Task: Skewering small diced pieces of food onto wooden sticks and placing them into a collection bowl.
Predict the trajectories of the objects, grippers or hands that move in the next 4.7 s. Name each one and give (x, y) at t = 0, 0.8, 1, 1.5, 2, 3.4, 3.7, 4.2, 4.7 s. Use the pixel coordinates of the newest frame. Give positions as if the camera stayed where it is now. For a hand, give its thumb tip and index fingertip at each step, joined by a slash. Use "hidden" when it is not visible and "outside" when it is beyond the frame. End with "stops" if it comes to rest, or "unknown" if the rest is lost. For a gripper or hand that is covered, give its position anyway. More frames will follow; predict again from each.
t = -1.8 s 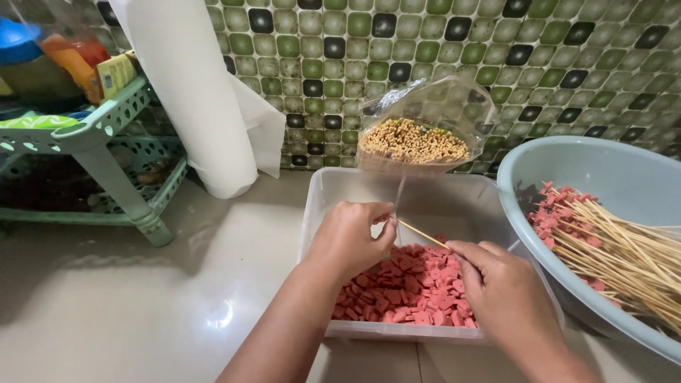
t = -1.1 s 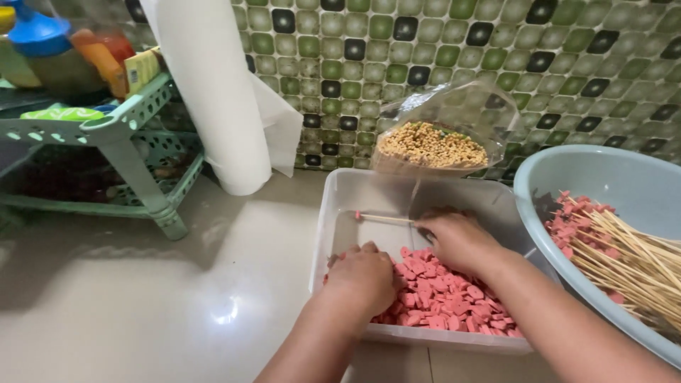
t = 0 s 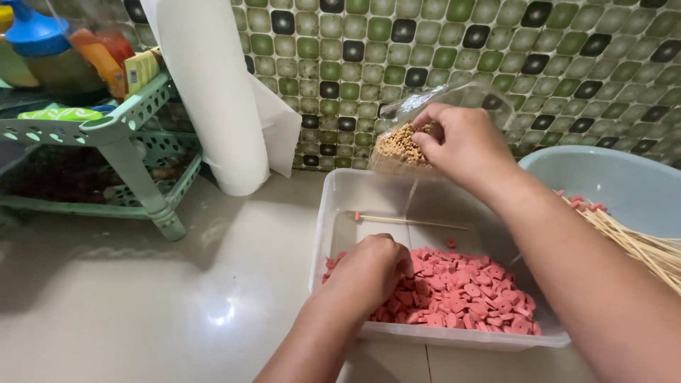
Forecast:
wooden skewer: hidden hidden (450, 129) (572, 146) (480, 230) (429, 237) (432, 241) (433, 241) (438, 217)
pink sausage slice: hidden hidden hidden hidden (396, 216) (376, 207) (381, 213) (387, 215) (394, 189)
left hand: (392, 273)/(393, 271) (395, 275)/(401, 276) (393, 271)/(403, 276) (376, 237)/(392, 214) (394, 216)/(403, 207) (377, 208)/(380, 199) (377, 218)/(386, 204) (382, 219)/(387, 189) (363, 234)/(366, 236)
right hand: (420, 142)/(416, 135) (445, 135)/(453, 139) (479, 118)/(478, 126) outside (564, 211)/(571, 210) (477, 278)/(451, 240) (475, 277)/(454, 242) (477, 276)/(454, 242) (483, 252)/(454, 221)

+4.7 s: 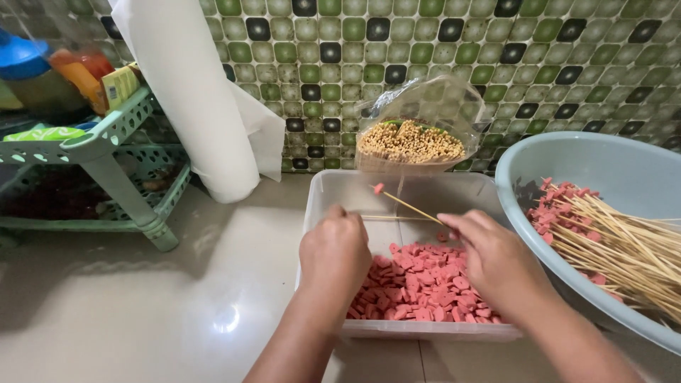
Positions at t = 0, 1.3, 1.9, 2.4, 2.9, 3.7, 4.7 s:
wooden skewer: (424, 214) (398, 215) (398, 215) (398, 215) hidden hidden hidden
wooden skewer: hidden hidden (427, 107) (525, 173) (478, 218) (428, 243) (408, 230)
pink sausage slice: (379, 188) (348, 207) (348, 207) (348, 207) (348, 207) hidden hidden
left hand: (350, 235)/(354, 236) (385, 271)/(388, 264) (397, 273)/(380, 281) (364, 263)/(394, 254) (397, 225)/(396, 227) (362, 198)/(363, 199) (357, 202)/(360, 195)
right hand: (470, 246)/(439, 217) (409, 140)/(403, 135) (458, 87)/(451, 96) (643, 96)/(619, 116) (558, 190)/(557, 184) (470, 267)/(441, 248) (465, 274)/(433, 237)

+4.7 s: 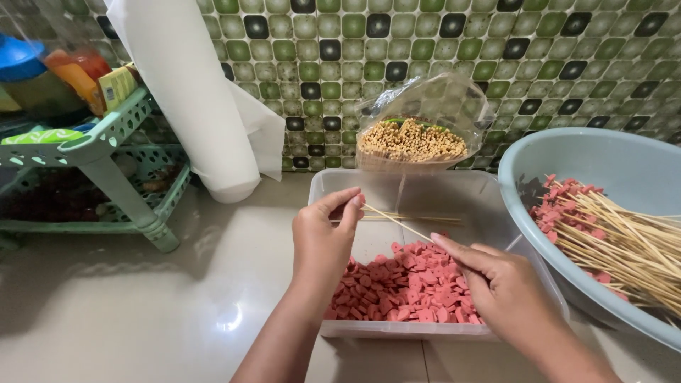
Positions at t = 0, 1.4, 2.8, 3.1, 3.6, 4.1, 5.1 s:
wooden skewer: (411, 229) (392, 213) (405, 216) (405, 216) (405, 216) hidden hidden
wooden skewer: hidden hidden (400, 124) (446, 98) (537, 186) (492, 246) (459, 248)
pink sausage slice: (361, 201) (349, 207) (350, 209) (350, 209) (350, 209) hidden hidden
left hand: (359, 201)/(363, 193) (389, 270)/(377, 278) (387, 269)/(395, 267) (384, 259)/(395, 263) (376, 251)/(387, 251) (368, 227)/(378, 219) (371, 234)/(389, 223)
right hand: (469, 273)/(437, 235) (424, 235)/(404, 223) (409, 122)/(408, 123) (509, 68)/(511, 73) outside/(659, 152) (574, 224)/(586, 216) (521, 237)/(505, 224)

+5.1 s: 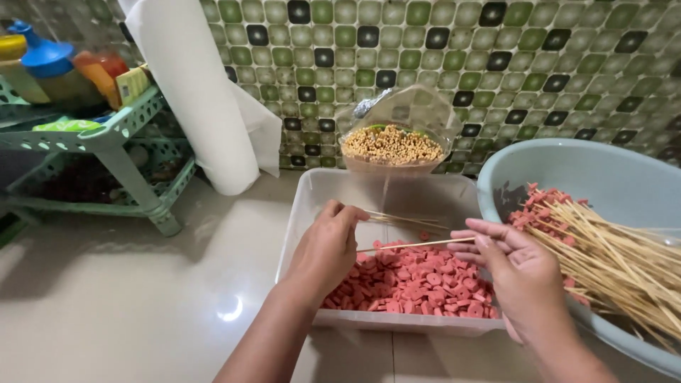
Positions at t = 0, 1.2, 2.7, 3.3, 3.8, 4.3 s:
wooden skewer: (424, 244) (394, 238) (403, 237) (384, 215) (374, 211) hidden
pink sausage slice: hidden (337, 206) (354, 214) (336, 206) (337, 203) hidden
left hand: (346, 228)/(365, 219) (339, 208)/(341, 195) (352, 218)/(358, 216) (368, 244)/(363, 236) (356, 268)/(357, 260) (346, 259)/(351, 259)
right hand: (479, 236)/(468, 224) (450, 269)/(427, 243) (455, 271)/(430, 244) (428, 223)/(416, 228) (396, 219)/(386, 226) (390, 166)/(396, 167)

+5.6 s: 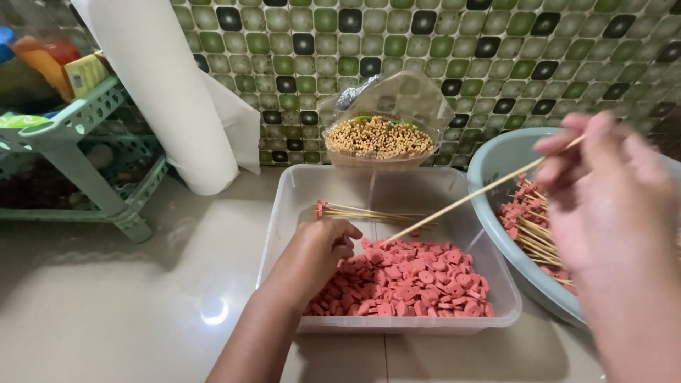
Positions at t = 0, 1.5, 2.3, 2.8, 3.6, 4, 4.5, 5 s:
wooden skewer: (484, 189) (398, 222) (378, 228) (385, 232) (375, 204) hidden hidden hidden
pink sausage slice: hidden hidden (322, 205) (337, 212) (329, 205) stops
left hand: (338, 245)/(358, 237) (314, 213)/(327, 193) (318, 205)/(307, 186) (337, 216)/(328, 185) (351, 274)/(355, 264) (339, 267)/(349, 259) (340, 266)/(353, 257) (354, 255)/(356, 266)
right hand: (601, 119)/(573, 126) (451, 251)/(428, 230) (445, 269)/(409, 236) (443, 269)/(411, 237) (420, 215)/(408, 222) (406, 192)/(397, 196) (394, 150)/(397, 153) (441, 54)/(438, 61)

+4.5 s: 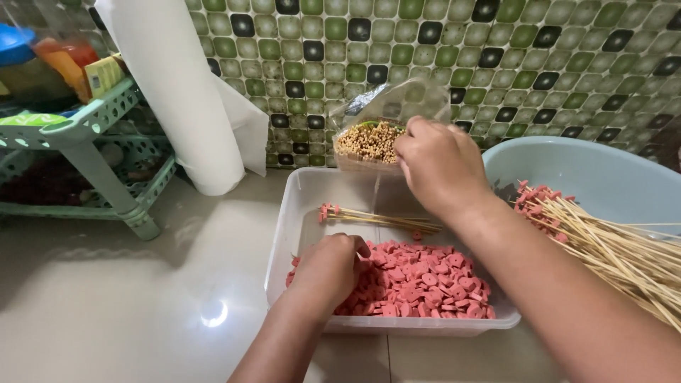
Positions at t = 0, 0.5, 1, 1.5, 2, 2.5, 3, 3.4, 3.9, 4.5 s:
wooden skewer: hidden (427, 104) (503, 184) (446, 214) (433, 225) (424, 255) (397, 223) (396, 225) (402, 227) (389, 218)
pink sausage slice: hidden hidden hidden hidden hidden (371, 217) (346, 207) (343, 207) (347, 209) hidden
left hand: (346, 266)/(359, 259) (361, 256)/(362, 267) (362, 240)/(360, 249) (368, 225)/(361, 235) (368, 219)/(365, 225) (371, 221)/(367, 229) (343, 203)/(347, 212) (339, 202)/(346, 208) (343, 213)/(346, 209) (339, 214)/(334, 208)
right hand: (403, 155)/(405, 158) (455, 64)/(451, 70) (609, 115)/(598, 111) (524, 176)/(516, 176) (489, 195)/(474, 191) (483, 257)/(465, 264) (461, 247)/(424, 232) (457, 250)/(419, 235) (464, 251)/(425, 238) (442, 234)/(413, 231)

